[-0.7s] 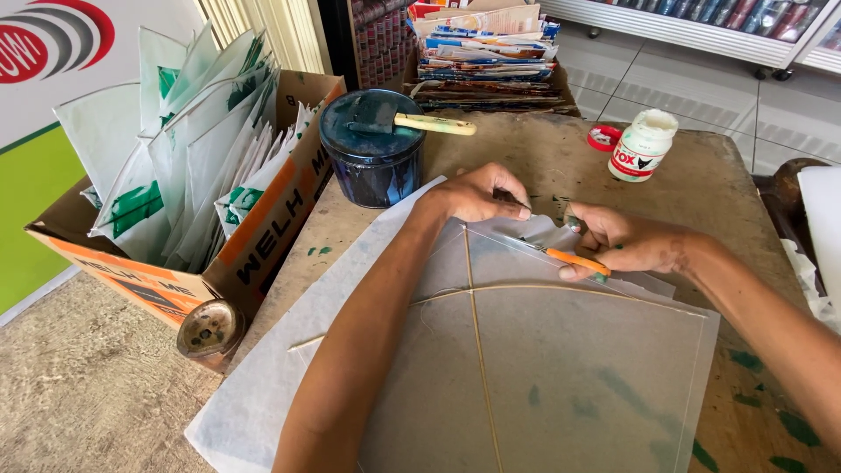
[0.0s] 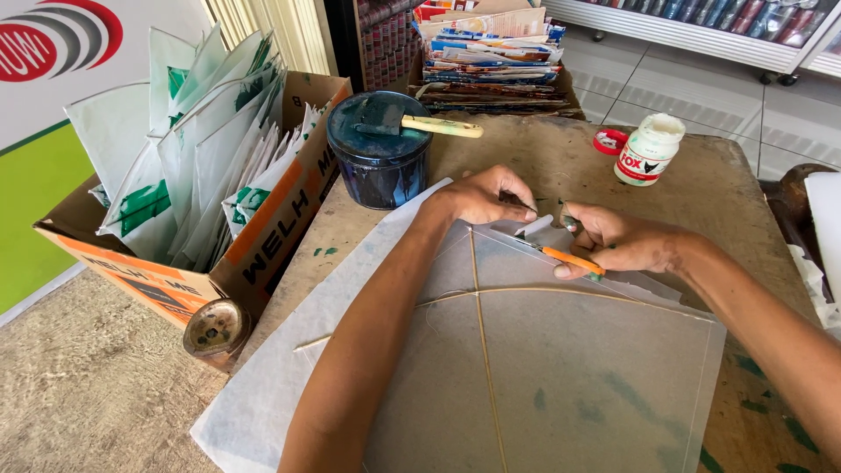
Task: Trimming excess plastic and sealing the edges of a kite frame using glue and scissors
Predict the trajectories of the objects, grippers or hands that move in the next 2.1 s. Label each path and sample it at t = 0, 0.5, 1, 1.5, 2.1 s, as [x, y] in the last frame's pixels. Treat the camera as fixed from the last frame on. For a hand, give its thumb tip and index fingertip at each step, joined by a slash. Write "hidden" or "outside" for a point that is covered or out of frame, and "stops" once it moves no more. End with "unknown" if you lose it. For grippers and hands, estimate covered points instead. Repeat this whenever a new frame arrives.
orange-handled scissors: [552, 252] [547, 251] [541, 248] [537, 246] [531, 242]
right hand: [554, 279]/[562, 237] [550, 276]/[560, 237] [542, 274]/[552, 233] [535, 272]/[544, 230] [527, 267]/[537, 223]

